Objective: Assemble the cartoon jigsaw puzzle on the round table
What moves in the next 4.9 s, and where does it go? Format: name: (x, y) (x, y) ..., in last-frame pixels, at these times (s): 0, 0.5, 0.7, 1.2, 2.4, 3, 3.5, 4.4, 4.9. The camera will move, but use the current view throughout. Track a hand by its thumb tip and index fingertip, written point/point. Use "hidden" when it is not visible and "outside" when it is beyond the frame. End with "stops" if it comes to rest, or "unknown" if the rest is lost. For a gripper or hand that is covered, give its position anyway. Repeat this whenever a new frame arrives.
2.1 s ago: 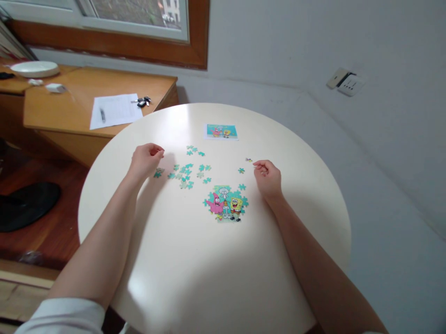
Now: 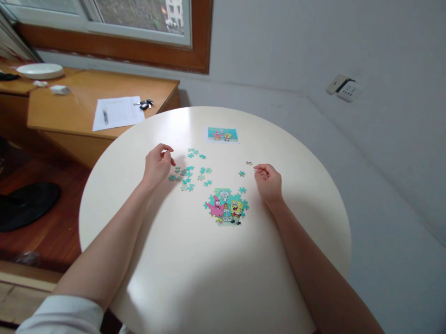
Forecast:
light green jigsaw piece: (192, 150) (192, 150) (192, 150) (192, 150) (196, 147) (229, 178) (237, 180) (233, 190) (232, 191)
left hand: (168, 154)/(174, 152) (170, 155)/(174, 156) (169, 156)/(173, 157) (172, 153)/(176, 155) (192, 149)/(193, 148) (226, 181)/(225, 179) (238, 218)/(236, 206) (233, 231)/(236, 209) (233, 232)/(236, 209)
right hand: (258, 174)/(254, 169) (257, 174)/(255, 169) (258, 174)/(254, 170) (257, 174)/(254, 170) (257, 174)/(252, 169) (230, 184)/(223, 178) (237, 181)/(231, 180) (233, 190)/(233, 193) (233, 191)/(232, 193)

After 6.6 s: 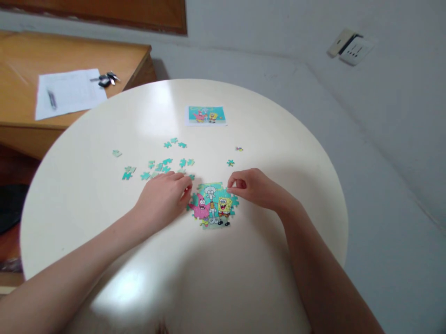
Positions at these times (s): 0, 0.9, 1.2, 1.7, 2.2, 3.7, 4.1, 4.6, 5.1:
left hand: (187, 189)/(186, 195) (180, 203)/(180, 208) (183, 206)/(181, 208) (186, 207)/(184, 207) (188, 206)/(185, 207) (189, 207)/(187, 206) (191, 207)/(193, 197) (191, 206)/(200, 194) (191, 206)/(201, 192)
right hand: (231, 190)/(231, 193) (246, 200)/(241, 204) (245, 204)/(240, 201) (243, 203)/(240, 201) (242, 204)/(239, 201) (235, 200)/(243, 201) (231, 202)/(241, 200) (232, 200)/(238, 200) (214, 189)/(212, 186)

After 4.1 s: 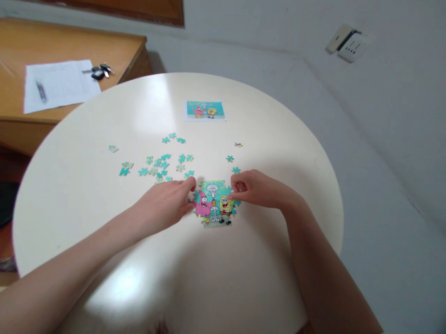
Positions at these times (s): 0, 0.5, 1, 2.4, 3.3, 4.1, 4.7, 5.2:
left hand: (190, 203)/(192, 193) (190, 202)/(199, 190) (190, 202)/(200, 189) (191, 202)/(201, 188) (191, 203)/(203, 191) (191, 203)/(202, 192) (191, 202)/(204, 192) (195, 201)/(206, 194)
right hand: (231, 198)/(241, 195) (231, 196)/(237, 196) (213, 185)/(212, 182) (212, 185)/(211, 184) (214, 185)/(209, 184) (217, 184)/(211, 185) (224, 182)/(208, 183) (221, 182)/(208, 188)

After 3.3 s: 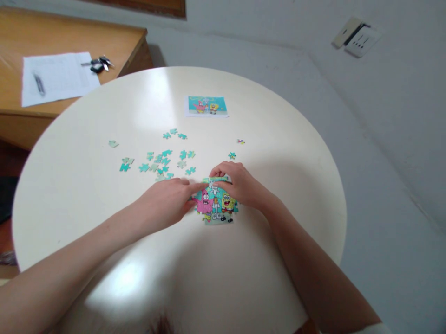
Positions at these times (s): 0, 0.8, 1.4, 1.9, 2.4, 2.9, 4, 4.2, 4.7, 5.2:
left hand: (192, 200)/(204, 188) (192, 200)/(203, 190) (193, 200)/(205, 189) (197, 198)/(208, 191) (199, 196)/(214, 190) (209, 204)/(214, 194) (209, 203)/(214, 190) stops
right hand: (216, 182)/(211, 182) (218, 181)/(213, 183) (226, 180)/(210, 180) (223, 179)/(210, 186) (226, 180)/(212, 184) (224, 178)/(210, 182) (220, 176)/(213, 183) (221, 176)/(213, 183) stops

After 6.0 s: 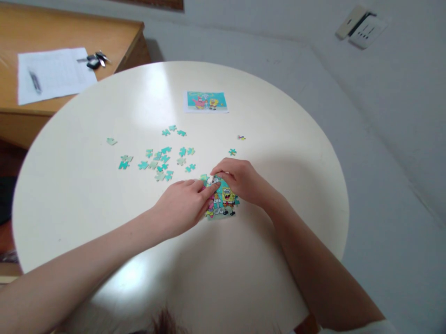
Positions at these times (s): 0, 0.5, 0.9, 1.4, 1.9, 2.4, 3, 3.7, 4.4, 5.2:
light green jigsaw piece: (217, 175) (216, 174) (216, 174) (216, 174) (217, 175) (216, 174) (224, 163) (253, 161) (251, 160) (250, 160)
left hand: (210, 199)/(214, 186) (210, 199)/(214, 187) (209, 199)/(214, 185) (210, 199)/(214, 186) (209, 200)/(215, 186) (209, 200)/(214, 186) (211, 199)/(216, 185) (217, 197)/(223, 180) (215, 202)/(225, 184) (185, 156)/(191, 156)
right hand: (221, 173)/(210, 180) (218, 171)/(207, 176) (218, 175)/(209, 178) (216, 175)/(213, 180) (221, 176)/(214, 180) (218, 173)/(213, 176) (224, 159)/(223, 161) (256, 158)/(252, 161) (254, 158)/(251, 161) (252, 158)/(248, 160)

